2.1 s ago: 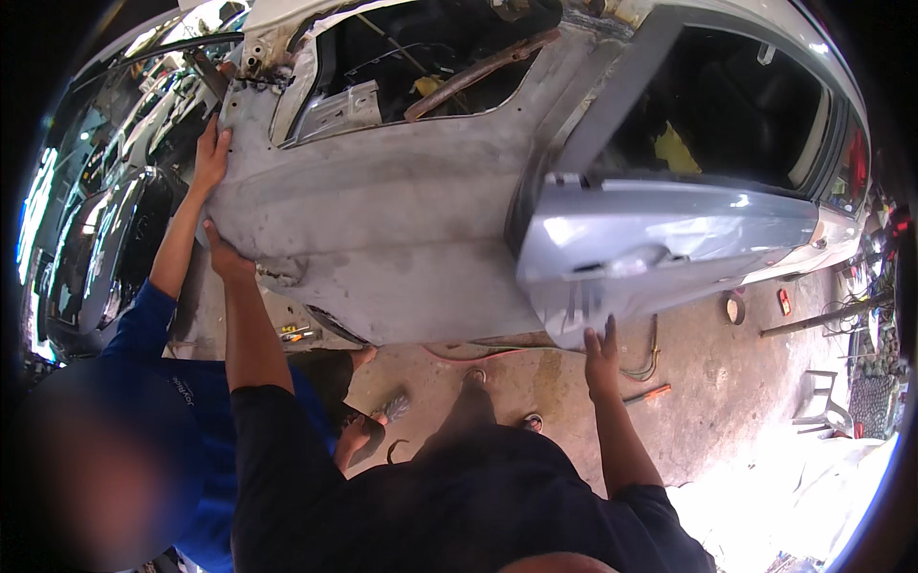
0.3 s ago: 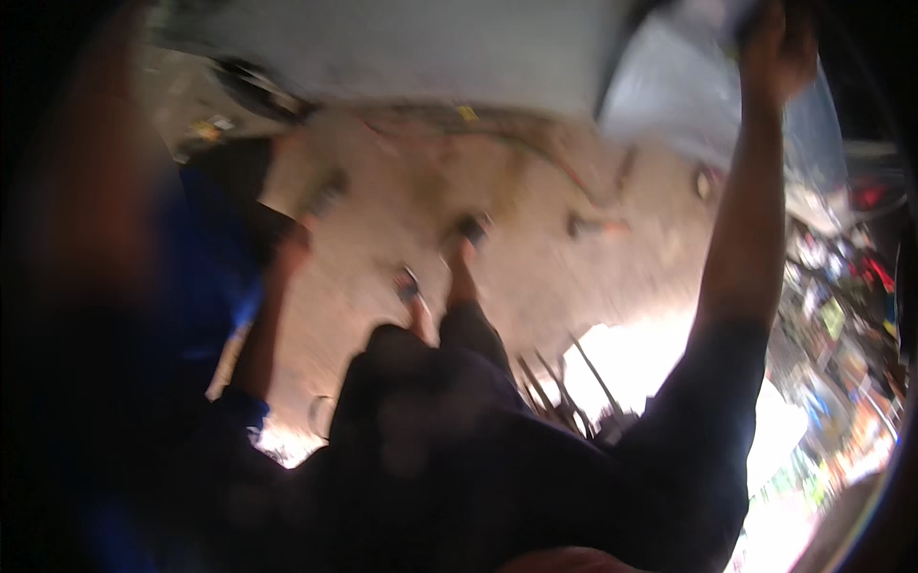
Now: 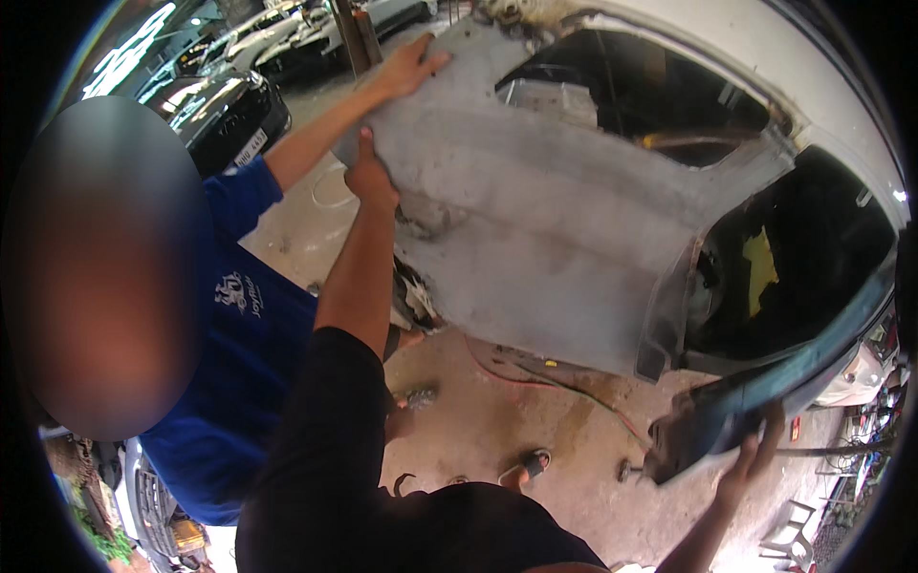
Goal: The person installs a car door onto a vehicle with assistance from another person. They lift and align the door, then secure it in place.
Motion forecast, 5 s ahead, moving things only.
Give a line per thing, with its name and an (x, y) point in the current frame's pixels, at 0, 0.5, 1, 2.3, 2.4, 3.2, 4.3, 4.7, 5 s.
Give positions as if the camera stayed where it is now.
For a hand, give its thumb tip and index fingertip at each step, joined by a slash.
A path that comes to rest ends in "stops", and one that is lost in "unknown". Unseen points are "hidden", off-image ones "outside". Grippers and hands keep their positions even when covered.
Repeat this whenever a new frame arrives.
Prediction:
grey primed car quarter panel: (538, 229) (546, 223) (535, 206) (453, 152) (454, 155) (458, 167) (436, 146) (498, 197) (502, 198)
silver-blue car door: (746, 408) (754, 199) stops
left hand: (427, 129)/(409, 109) (432, 86)/(413, 63) (373, 137)/(365, 152) (374, 149)/(376, 163) (366, 148)/(375, 160) (354, 145)/(370, 159) (354, 150)/(346, 143) (354, 143)/(354, 134) (350, 136)/(344, 137)
right hand: (756, 437)/(772, 401) (787, 506)/(805, 486) (702, 319)/(742, 227) (546, 70)/(559, 92) (546, 70)/(560, 92) (547, 69)/(562, 87) (596, 138)/(612, 144) (707, 183)/(710, 206) (707, 172)/(702, 180)

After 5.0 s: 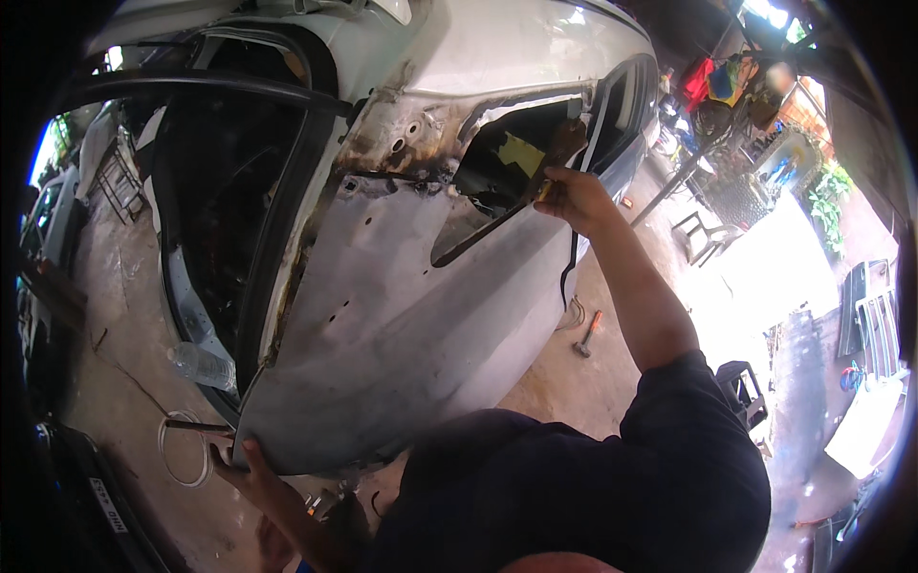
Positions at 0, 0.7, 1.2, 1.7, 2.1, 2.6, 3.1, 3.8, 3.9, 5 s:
grey primed car quarter panel: (416, 329) (397, 338) (389, 356) (410, 340) (406, 344) (415, 340) (403, 341) (420, 341) stops
silver-blue car door: (617, 165) (617, 165) (617, 165) (617, 165) (617, 165) (610, 173) (628, 185) (650, 238) (656, 236) (628, 243)
rusty locking clamp pliers: (561, 155) (569, 155) (630, 152) (585, 197) (467, 188) (458, 232) stops
left hand: (241, 436)/(218, 438) (240, 442)/(247, 427) (255, 435)/(232, 440) (247, 449)/(225, 446) (239, 447)/(224, 445) (231, 450)/(241, 439) (217, 447)/(231, 430) (221, 455)/(232, 437) (222, 455)/(234, 438) (246, 451)/(260, 450)
right hand: (548, 169)/(540, 175) (567, 202)/(547, 189) (601, 214)/(594, 150) (588, 196)/(571, 177) (473, 219)/(448, 186) (578, 202)/(579, 188) (570, 184)/(584, 167) (698, 265)/(711, 261) (718, 269)/(735, 270) (579, 188)/(553, 199)

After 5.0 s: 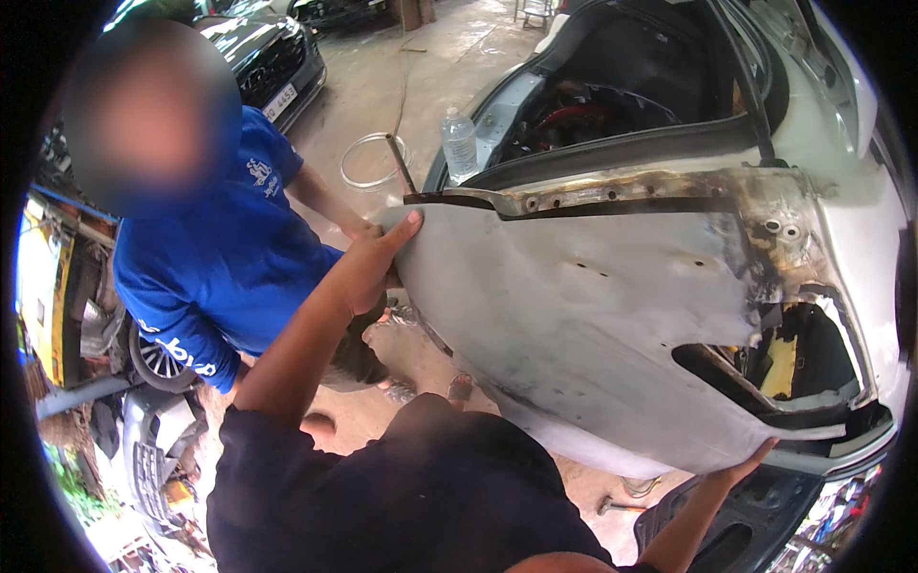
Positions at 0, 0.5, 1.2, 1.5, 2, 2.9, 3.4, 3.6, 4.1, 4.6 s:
grey primed car quarter panel: (588, 351) (587, 347) (603, 344) (605, 331) (615, 332) (621, 362) (625, 361) (626, 359) (572, 328) (597, 344)
left hand: (412, 211)/(417, 226) (412, 188)/(416, 213) (436, 192)/(410, 188) (450, 199)/(425, 170) (481, 198)/(451, 183) (448, 163)/(430, 184) (447, 153)/(435, 162) (446, 150)/(435, 160) outside/(305, 11) (446, 151)/(447, 151)
right hand: (774, 441)/(756, 419) (772, 446)/(753, 429) (777, 456)/(760, 436) (793, 432)/(772, 414) (788, 425)/(773, 409) (764, 408)/(750, 405) (765, 398)/(752, 401) (770, 398)/(760, 394) (767, 418)/(765, 406) (779, 425)/(773, 413)

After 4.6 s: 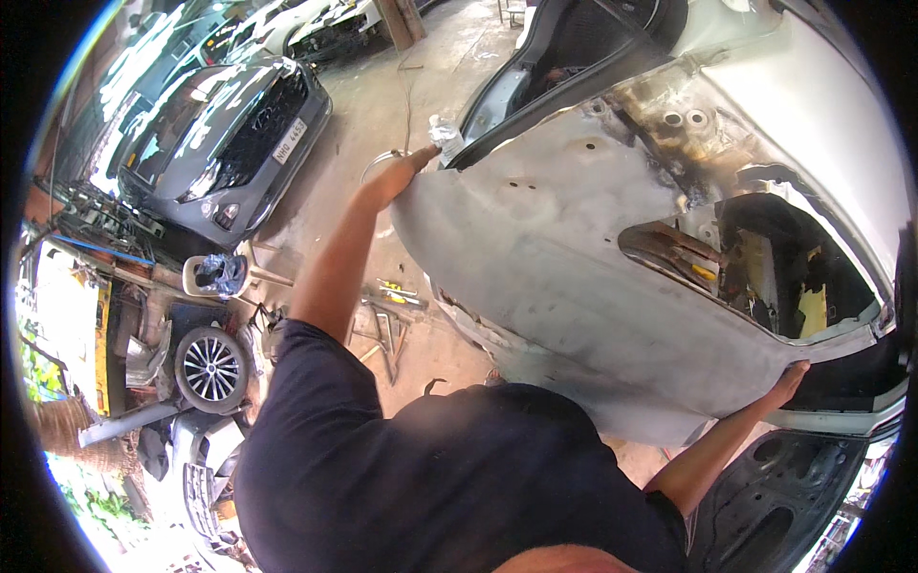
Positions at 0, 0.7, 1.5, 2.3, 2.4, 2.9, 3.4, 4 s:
grey primed car quarter panel: (588, 294) (599, 304) (682, 348) (660, 336) (655, 329) (669, 333) (685, 340) (648, 320)
left hand: (425, 146)/(432, 148) (411, 138)/(414, 134) (824, 329)/(825, 272) (834, 314)/(831, 269) (836, 309)/(829, 265) (839, 307)/(832, 283) (849, 313)/(836, 275) (847, 311)/(845, 269)
right hand: (808, 364)/(802, 356) (794, 363)/(787, 351) (790, 332)/(786, 325) (674, 428)/(661, 406) (671, 427)/(659, 407) (679, 426)/(675, 416) (763, 386)/(764, 386) (637, 421)/(634, 405)

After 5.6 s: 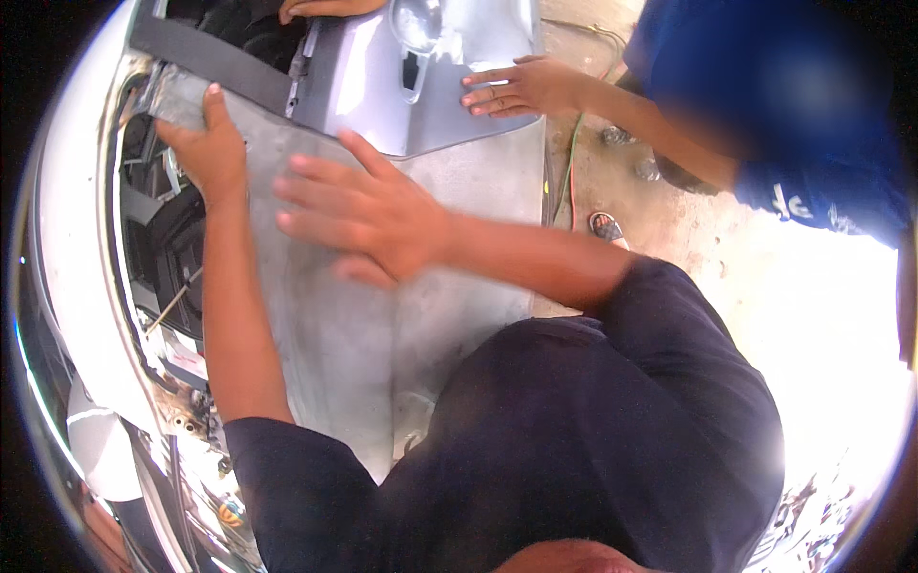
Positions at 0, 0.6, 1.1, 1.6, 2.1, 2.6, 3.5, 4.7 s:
grey primed car quarter panel: (366, 308) (366, 308) (358, 300) (365, 282) (360, 267) (330, 278) (341, 361) (352, 360)
silver-blue car door: (416, 64) (416, 64) (416, 64) (421, 18) outside outside (339, 7) outside
left hand: (219, 83)/(170, 105) (211, 73)/(172, 87) (222, 69)/(188, 75) (237, 64)/(214, 80) (235, 63)/(232, 59) (233, 71)/(234, 66) (305, 221)/(231, 219) (326, 472)/(338, 458)
right hand: (348, 250)/(313, 195) (268, 269)/(219, 216) (275, 255)/(229, 181) (288, 99)/(273, 43) (250, 59)/(260, 11) unknown

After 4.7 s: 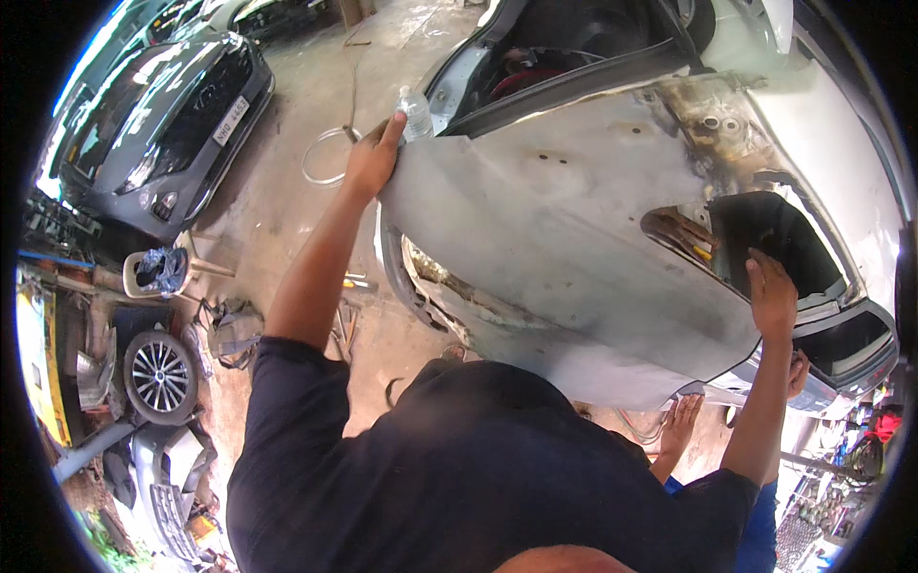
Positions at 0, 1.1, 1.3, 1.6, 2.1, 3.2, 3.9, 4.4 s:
grey primed car quarter panel: (581, 265) (586, 266) (586, 254) (576, 224) (587, 243) (568, 281) stops
left hand: (387, 115)/(383, 123) (421, 79)/(425, 120) (421, 74)/(425, 117) (413, 63)/(425, 97) (415, 66)/(415, 80) (402, 90)/(405, 126) stops
right hand: (753, 262)/(755, 252) (766, 263)/(786, 238) (773, 270)/(806, 245) (780, 290)/(824, 272) (770, 435)/(795, 435) (759, 332)/(774, 350) (814, 344)/(829, 356) (821, 316)/(813, 314)

